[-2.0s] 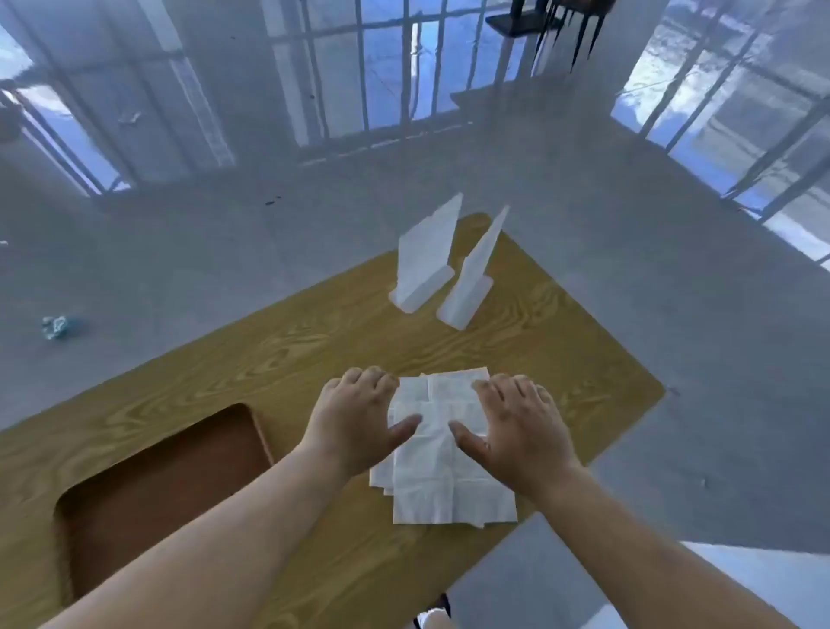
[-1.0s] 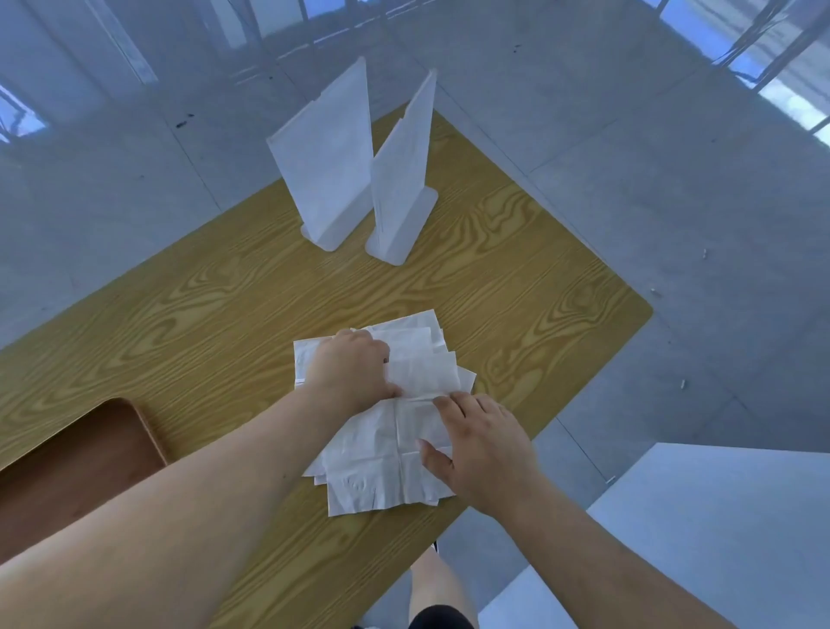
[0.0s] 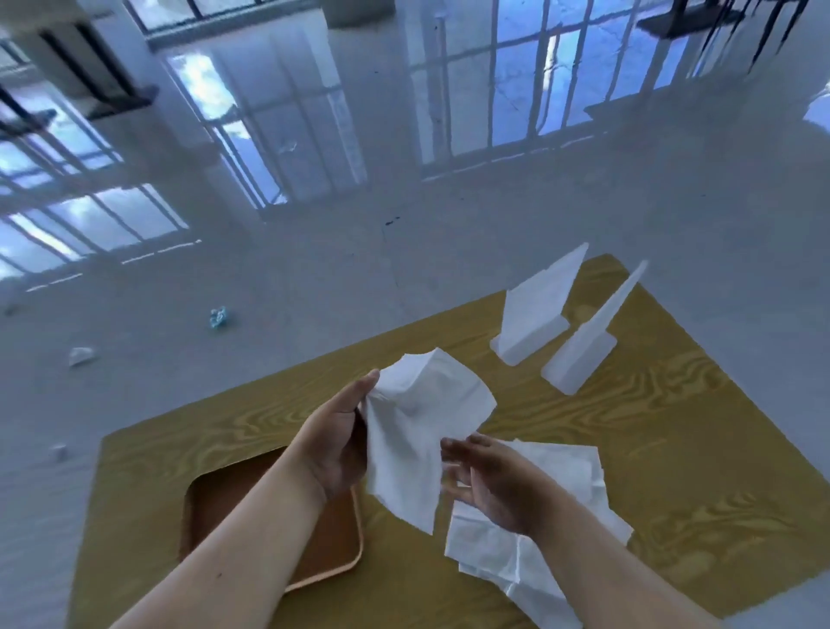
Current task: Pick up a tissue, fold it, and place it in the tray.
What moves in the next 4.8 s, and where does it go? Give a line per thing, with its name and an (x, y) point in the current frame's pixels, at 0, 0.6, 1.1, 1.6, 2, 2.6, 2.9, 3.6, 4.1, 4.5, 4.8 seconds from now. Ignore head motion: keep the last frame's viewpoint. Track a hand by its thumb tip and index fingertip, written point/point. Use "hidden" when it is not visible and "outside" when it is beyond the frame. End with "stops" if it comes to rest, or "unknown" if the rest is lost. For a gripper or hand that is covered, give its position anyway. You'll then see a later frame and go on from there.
white paper tissue: (418, 428) (240, 480) (204, 483) (178, 463) (161, 456) (195, 482) (204, 473) (185, 470) (197, 452) (207, 469) (226, 480)
left hand: (384, 375)/(412, 391) (191, 455)/(205, 459) (123, 501)/(151, 487) (140, 436)/(144, 423) (113, 415)/(96, 386) (158, 496)/(159, 448) (179, 489)/(177, 453) (146, 459)/(168, 451) (162, 475)/(178, 455) (171, 482)/(170, 466) (198, 486)/(192, 487)
right hand: (435, 446)/(427, 448) (297, 437)/(286, 433) (290, 435)/(249, 444) (236, 453)/(258, 413) (189, 469)/(173, 471) (198, 475)/(212, 442) (214, 459)/(226, 386) (178, 449)/(180, 449) (213, 444)/(195, 446) (222, 468)/(206, 444) (244, 471)/(247, 476)

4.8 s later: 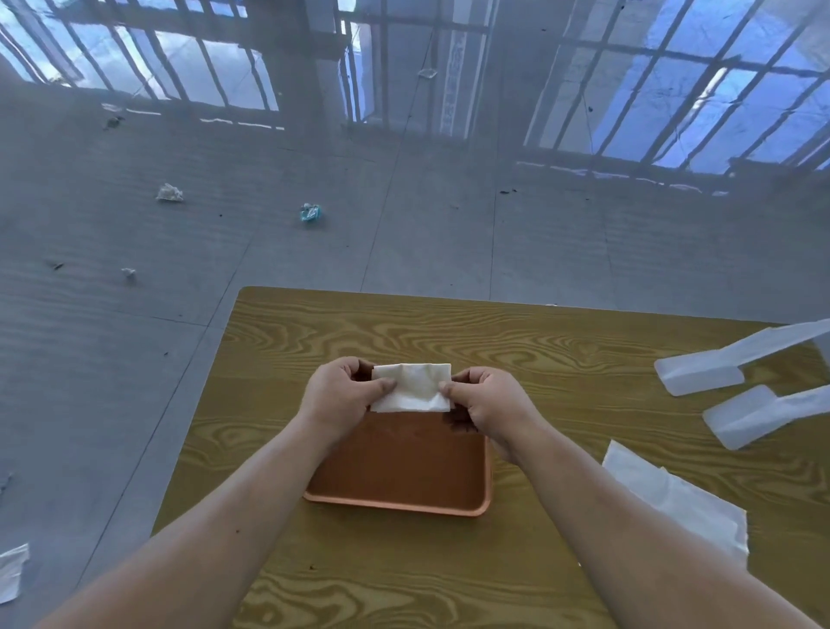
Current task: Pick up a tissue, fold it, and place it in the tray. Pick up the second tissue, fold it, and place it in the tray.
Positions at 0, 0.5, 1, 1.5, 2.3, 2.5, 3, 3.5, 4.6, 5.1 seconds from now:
white paper tissue: (411, 388) (401, 431) stops
white paper tissue: (646, 539) (646, 539) (646, 539) (646, 539) (646, 539) (661, 544) (658, 545) (654, 542) (719, 538) (598, 434)
left hand: (393, 383)/(384, 381) (378, 426)/(372, 421) (389, 456)/(397, 425) (520, 460)/(518, 425) (686, 509)/(669, 468) (685, 510)/(667, 476) (683, 515)/(658, 467) (685, 511)/(654, 459) (730, 497)/(706, 497) (569, 371)/(580, 390)
right hand: (442, 389)/(442, 394) (428, 426)/(437, 442) (423, 456)/(410, 431) (553, 486)/(555, 441) (696, 590)/(689, 547) (697, 594)/(687, 550) (698, 591)/(688, 550) (695, 593)/(687, 551) (763, 576)/(770, 565) (701, 436)/(614, 443)

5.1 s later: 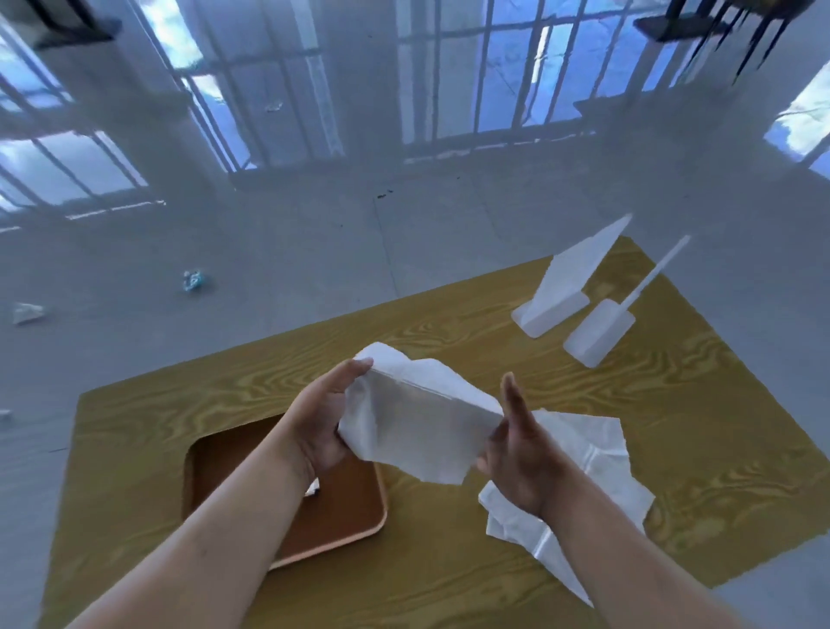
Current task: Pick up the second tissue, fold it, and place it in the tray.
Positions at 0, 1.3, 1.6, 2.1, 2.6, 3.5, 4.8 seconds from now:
white paper tissue: (418, 415) (273, 410) (283, 397) (274, 385) (267, 398) (259, 413) (263, 404)
left hand: (375, 365)/(402, 377) (214, 379)/(226, 375) (225, 388)/(222, 361) (210, 364)/(206, 368) (212, 389)/(267, 438) (252, 417)/(248, 395) (243, 403)/(247, 398)
right hand: (496, 382)/(453, 413) (340, 369)/(328, 343) (350, 360)/(347, 320) (347, 379)/(349, 387) (300, 379)/(299, 382) (281, 402)/(265, 381) (297, 385)/(267, 383)

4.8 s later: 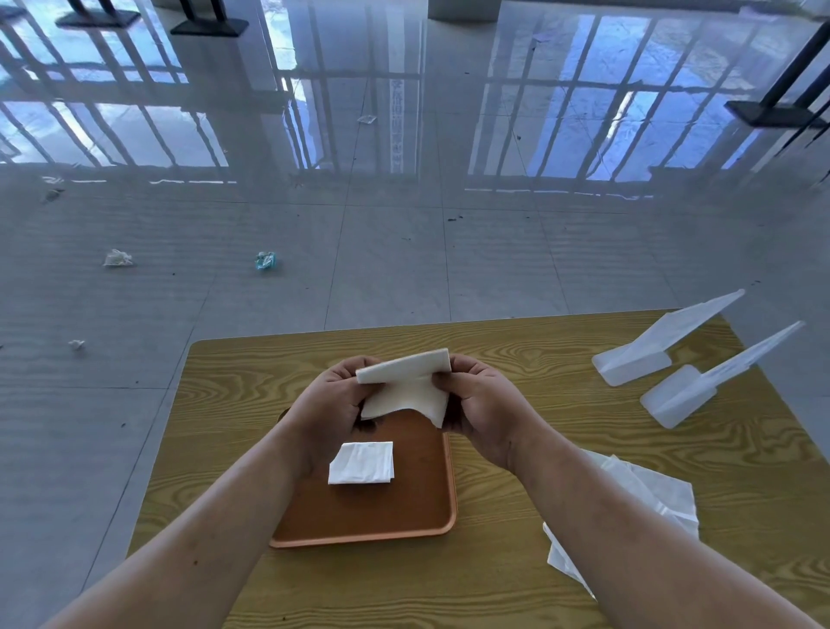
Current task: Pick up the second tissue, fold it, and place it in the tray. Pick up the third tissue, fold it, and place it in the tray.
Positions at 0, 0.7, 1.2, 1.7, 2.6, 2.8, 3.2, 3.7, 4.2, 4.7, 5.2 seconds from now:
white paper tissue: (406, 386) (367, 427) (359, 460) (363, 465) stops
white paper tissue: (635, 499) (635, 499) (635, 499) (635, 499) (635, 499) (635, 499) (635, 499) (651, 556) (663, 492) (481, 430) (434, 417)
left hand: (382, 382)/(396, 378) (351, 427)/(344, 419) (344, 458)/(325, 471) (343, 465)/(326, 476) (589, 503)/(573, 483) (637, 523)/(625, 491) (666, 533)/(673, 492) (678, 528)/(664, 512) (664, 444)/(645, 443) (457, 385)/(455, 385) (390, 401)/(366, 368)
right hand: (433, 377)/(417, 369) (392, 431)/(395, 433) (387, 461)/(398, 477) (391, 467)/(403, 479) (644, 537)/(653, 527) (678, 567)/(678, 553) (691, 585)/(680, 555) (701, 581)/(692, 554) (731, 493)/(664, 501) (517, 423)/(513, 399) (486, 406)/(501, 359)

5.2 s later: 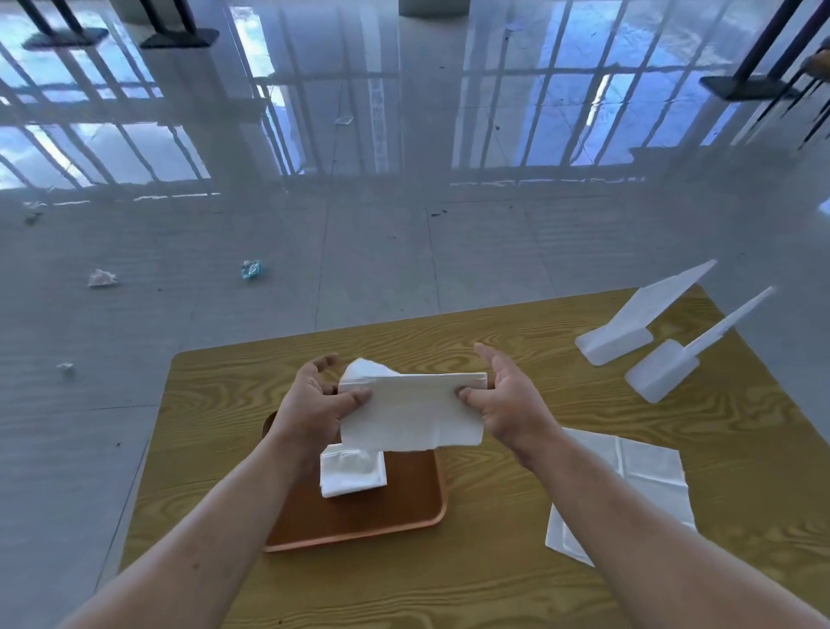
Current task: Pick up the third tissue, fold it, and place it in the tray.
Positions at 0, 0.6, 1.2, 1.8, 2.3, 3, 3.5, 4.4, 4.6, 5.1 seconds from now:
white paper tissue: (412, 409) (424, 395) (422, 396) (414, 389) (413, 393) (416, 402) (417, 406) (409, 389) (409, 397) (392, 395)
left hand: (368, 396)/(343, 366) (389, 367)/(382, 367) (400, 350)/(381, 320) (399, 380)/(401, 413) (401, 390)/(395, 376) (402, 389)/(395, 379) (410, 380)/(413, 376) (378, 372)/(404, 382) (373, 343)/(400, 382) (379, 394)/(374, 381)
right hand: (463, 394)/(477, 346) (492, 416)/(479, 422) (457, 417)/(441, 422) (441, 382)/(426, 376) (437, 393)/(442, 368) (445, 387)/(439, 387) (443, 363)/(439, 363) (439, 383)/(419, 378) (449, 365)/(422, 381) (419, 398)/(416, 390)

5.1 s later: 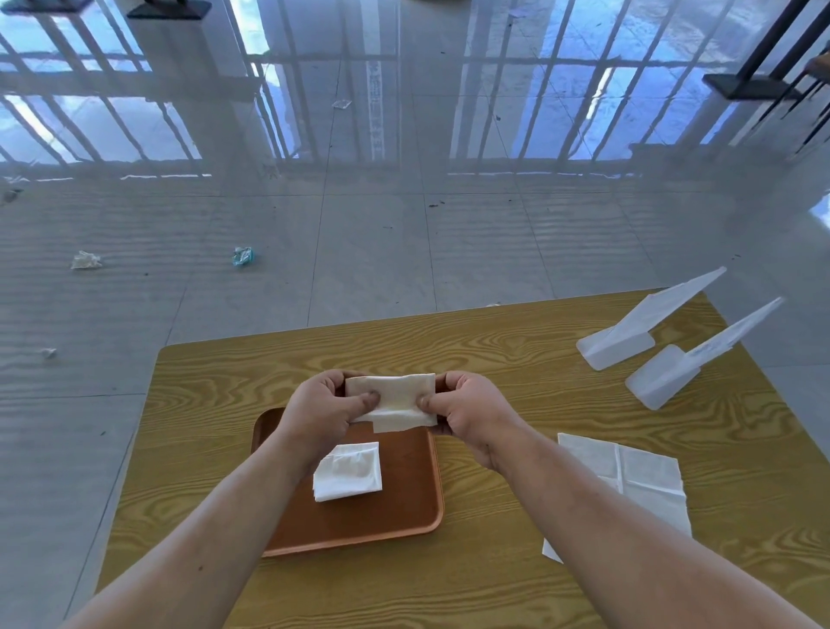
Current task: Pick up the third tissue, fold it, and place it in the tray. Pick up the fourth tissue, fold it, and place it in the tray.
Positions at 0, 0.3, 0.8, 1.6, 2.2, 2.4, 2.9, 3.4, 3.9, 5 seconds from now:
white paper tissue: (392, 401) (359, 423) (342, 469) (353, 468) stops
white paper tissue: (622, 490) (622, 490) (622, 490) (622, 490) (622, 490) (622, 490) (622, 490) (635, 510) (685, 498) (419, 437)
left hand: (378, 399)/(372, 386) (338, 416)/(335, 425) (323, 463)/(301, 480) (379, 437)/(359, 410) (595, 474)/(581, 438) (629, 484)/(615, 452) (635, 464)/(616, 443) (637, 462)/(628, 451) (667, 454)/(664, 456) (379, 430)/(340, 372)
right hand: (420, 405)/(416, 396) (394, 421)/(393, 426) (377, 465)/(383, 474) (418, 448)/(438, 456) (628, 485)/(646, 461) (659, 507)/(669, 487) (678, 528)/(678, 499) (681, 534)/(678, 503) (707, 502)/(697, 510) (459, 425)/(492, 371)

